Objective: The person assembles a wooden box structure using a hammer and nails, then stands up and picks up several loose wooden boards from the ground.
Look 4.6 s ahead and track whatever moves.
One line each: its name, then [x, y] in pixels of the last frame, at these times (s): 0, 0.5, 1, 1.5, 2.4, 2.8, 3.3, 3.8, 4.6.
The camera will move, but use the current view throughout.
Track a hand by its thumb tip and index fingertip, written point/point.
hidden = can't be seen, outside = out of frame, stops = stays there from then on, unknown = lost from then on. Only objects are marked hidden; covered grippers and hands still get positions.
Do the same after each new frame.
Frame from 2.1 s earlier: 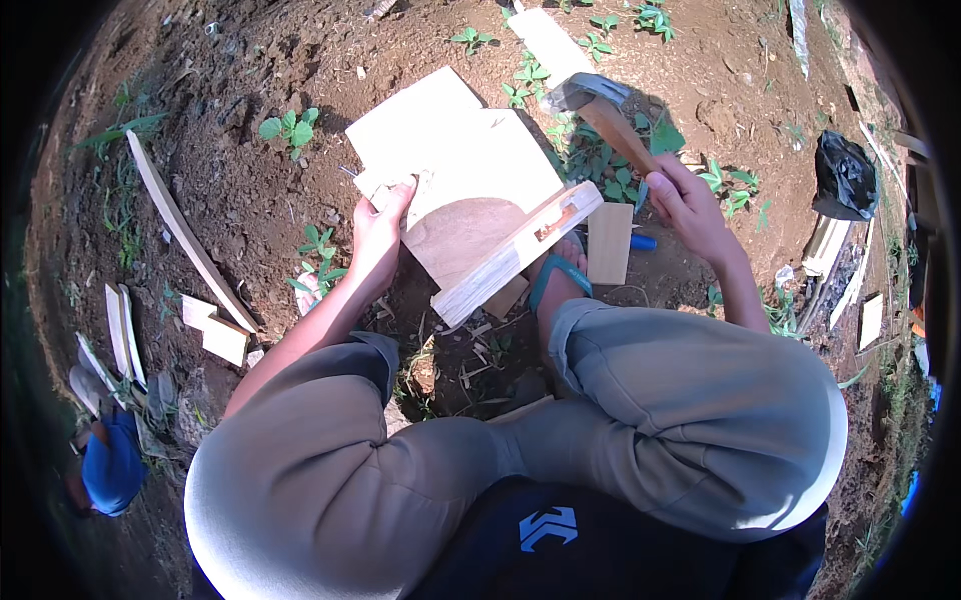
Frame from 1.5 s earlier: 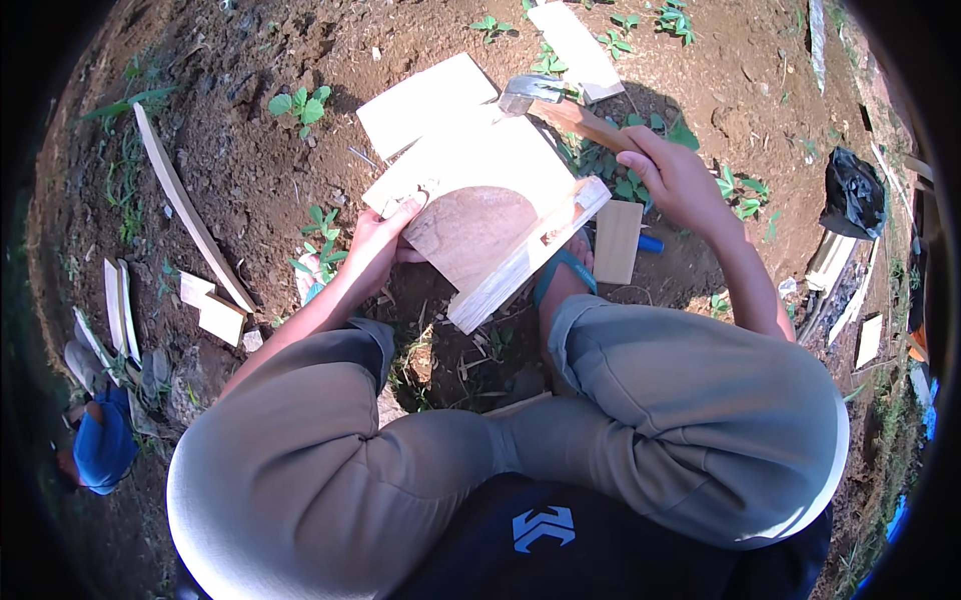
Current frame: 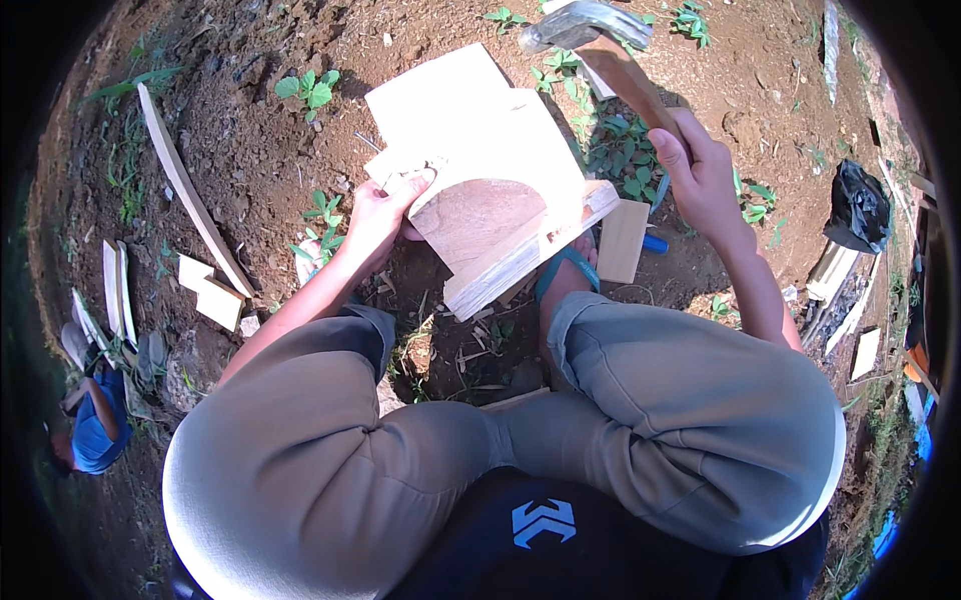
claw hammer with wooden handle: [634, 87] [649, 139] [661, 143] [580, 28] [679, 156] [688, 117] [633, 161] [615, 124] [580, 159]
partly assembled wooden box structure: [491, 198] [493, 196] [518, 190] [543, 148] [538, 151] [543, 142] [540, 141] [511, 127] [506, 132]
left hand: [428, 173]/[430, 172] [423, 178]/[428, 176] [423, 222]/[450, 211] [469, 234]/[456, 243] [452, 169]/[452, 169] [470, 179]/[462, 177] [483, 189]/[471, 183] [492, 196]/[477, 192] [452, 160]/[446, 183]
right hand: [644, 136]/[647, 131] [616, 176]/[643, 193] [604, 166]/[630, 167] [559, 61]/[565, 6] [623, 194]/[655, 175] [646, 122]/[658, 123] [612, 201]/[623, 199] [602, 163]/[618, 155] [607, 203]/[609, 188]

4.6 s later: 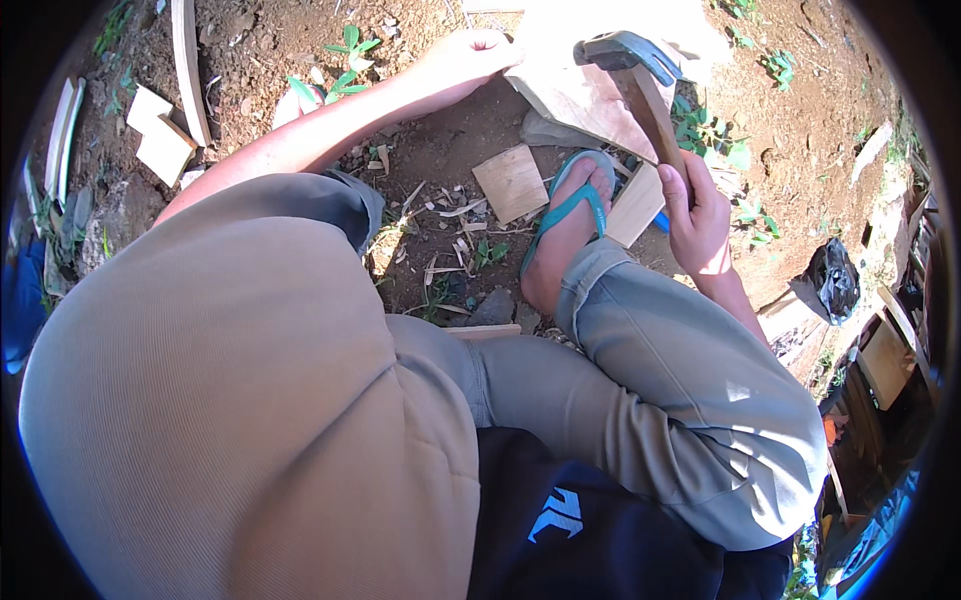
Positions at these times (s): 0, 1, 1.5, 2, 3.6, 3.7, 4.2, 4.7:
claw hammer with wooden handle: [655, 117] [644, 128] [676, 139] [633, 153] [671, 121] [658, 120] [656, 175] [658, 168]
partly assembled wooden box structure: [593, 57] [600, 43] [594, 60] [597, 56] [602, 47] [611, 43] [592, 46] [605, 50]
left hand: [522, 55]/[500, 76] outside outside [520, 31]/outside [538, 23]/outside [558, 10]/outside outside outside
right hand: [665, 169]/[667, 156] [653, 173]/[653, 160] [671, 178]/[676, 161] [638, 182]/[642, 173] [673, 160]/[672, 162] [661, 156]/[658, 155] [627, 198]/[654, 198] [621, 184]/[646, 188]

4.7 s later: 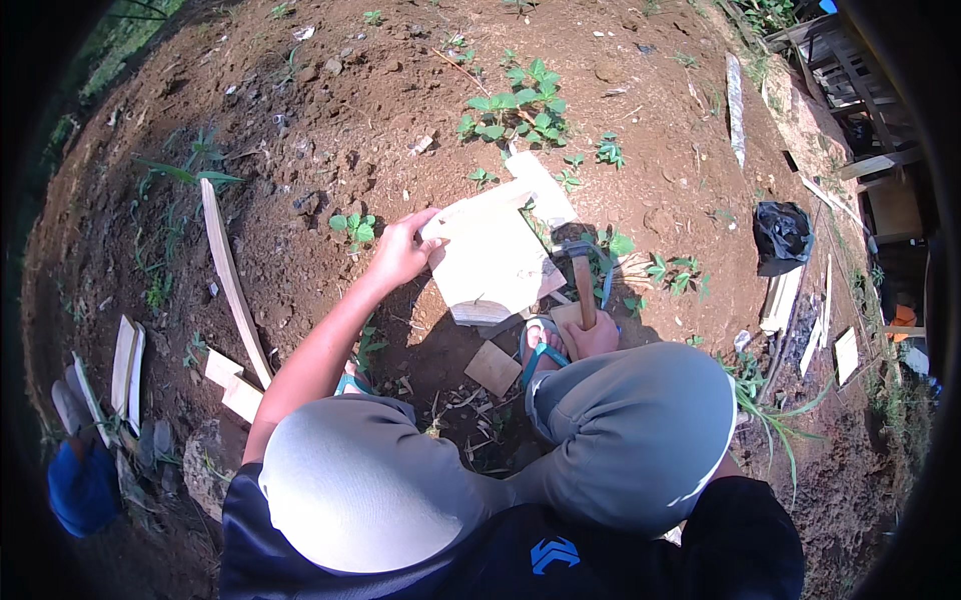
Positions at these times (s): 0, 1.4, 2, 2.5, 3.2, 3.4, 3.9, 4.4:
claw hammer with wooden handle: [584, 292] [652, 277] [677, 234] [536, 330] [544, 325] [530, 325] [505, 335] [502, 336]
partly assembled wooden box structure: [490, 252] [493, 251] [485, 250] [487, 250] [481, 250] stops
left hand: [440, 239]/[436, 208] [431, 238]/[425, 206] [434, 245]/[426, 214] [440, 244]/[431, 214] [433, 242]/[419, 215] stops
right hand: [567, 322]/[587, 311] [657, 324]/[672, 303] [697, 304]/[712, 286] [543, 376]/[556, 348] [530, 375]/[545, 350] [526, 372]/[537, 342] [515, 381]/[527, 352] [515, 372]/[526, 345]

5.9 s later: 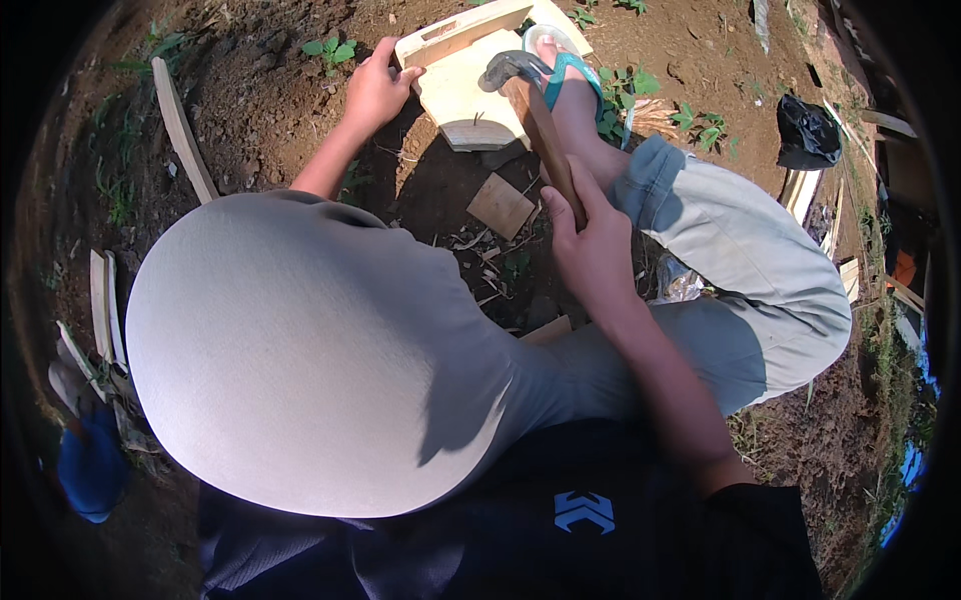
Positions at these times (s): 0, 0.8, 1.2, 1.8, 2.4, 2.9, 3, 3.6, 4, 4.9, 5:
claw hammer with wooden handle: [544, 135] [521, 134] [590, 61] [557, 83] [591, 52] [534, 118] [583, 68] [550, 48] [526, 119] [528, 110] [577, 44]
right hand: [556, 186]/[572, 149] [546, 180]/[556, 155] [587, 120]/[594, 90] [566, 142]/[574, 119] [567, 137]/[580, 93] [562, 171]/[571, 131] [565, 151]/[578, 110] [563, 126]/[573, 99] [558, 139]/[566, 111] [548, 133]/[559, 115] [566, 110]/[578, 98]

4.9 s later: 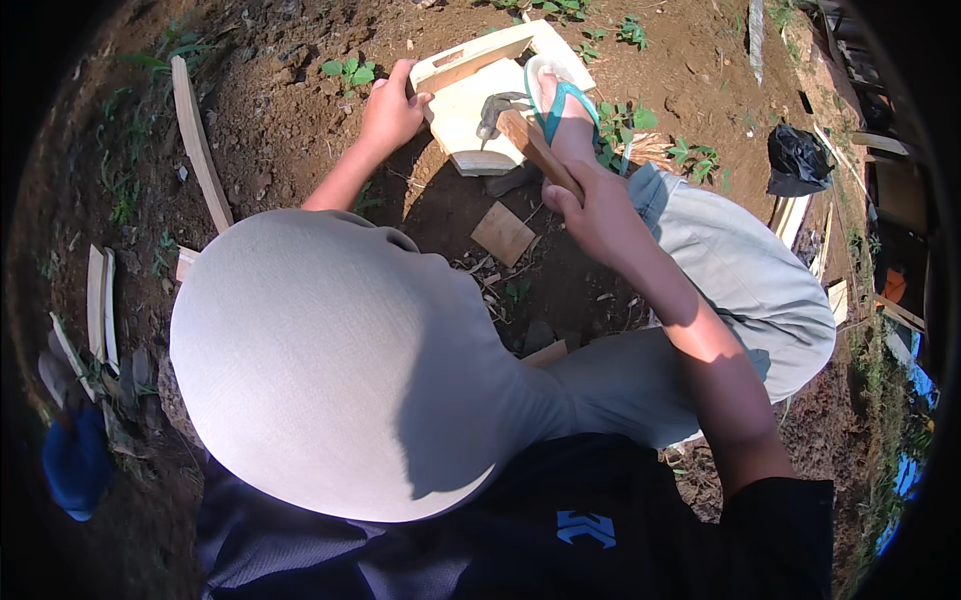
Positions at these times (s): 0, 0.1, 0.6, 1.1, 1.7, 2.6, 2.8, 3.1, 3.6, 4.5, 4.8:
claw hammer with wooden handle: [535, 148] [584, 87] [555, 148] [537, 148] [539, 140] [566, 82] [537, 123] [538, 109] [532, 135] [569, 54] [584, 75]
right hand: [552, 172]/[562, 154] [571, 150]/[582, 138] [574, 173]/[587, 160] [561, 150]/[573, 140] [559, 165]/[570, 148] [576, 132]/[587, 117] [562, 120]/[572, 110] [562, 124]/[566, 109] [558, 140]/[565, 114] [554, 114]/[565, 113] [573, 130]/[579, 124]

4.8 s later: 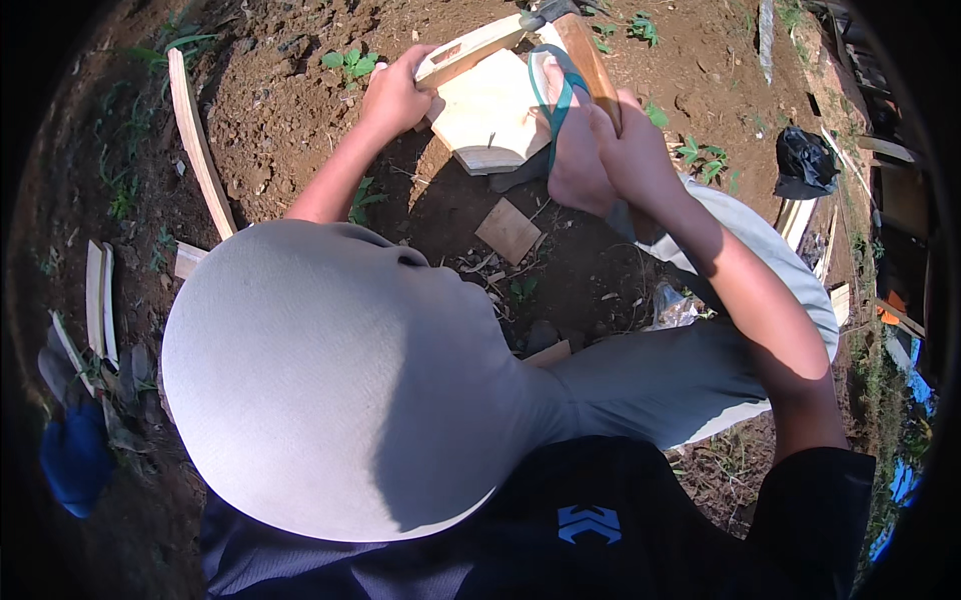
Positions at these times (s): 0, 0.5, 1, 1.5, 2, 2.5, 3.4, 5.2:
claw hammer with wooden handle: [592, 69] [547, 85] [556, 113] [547, 134] [565, 81] [569, 102] [594, 101] [592, 104]
partly assembled wooden box structure: [485, 96] [482, 99] [479, 99] [484, 97] [483, 99] [486, 98] [476, 101] [505, 3]
left hand: [427, 88]/[428, 50] [422, 90]/[424, 50] [426, 90]/[427, 50] [428, 89]/[430, 47] [426, 91]/[430, 50] [429, 90]/[431, 49] [355, 149]/[366, 115] [354, 38]/[351, 17]
right hand: [579, 126]/[586, 120] [565, 119]/[577, 114] [581, 117]/[590, 115] [564, 139]/[574, 128] [566, 150]/[571, 135] [594, 153]/[605, 148] [603, 151]/[607, 120] outside

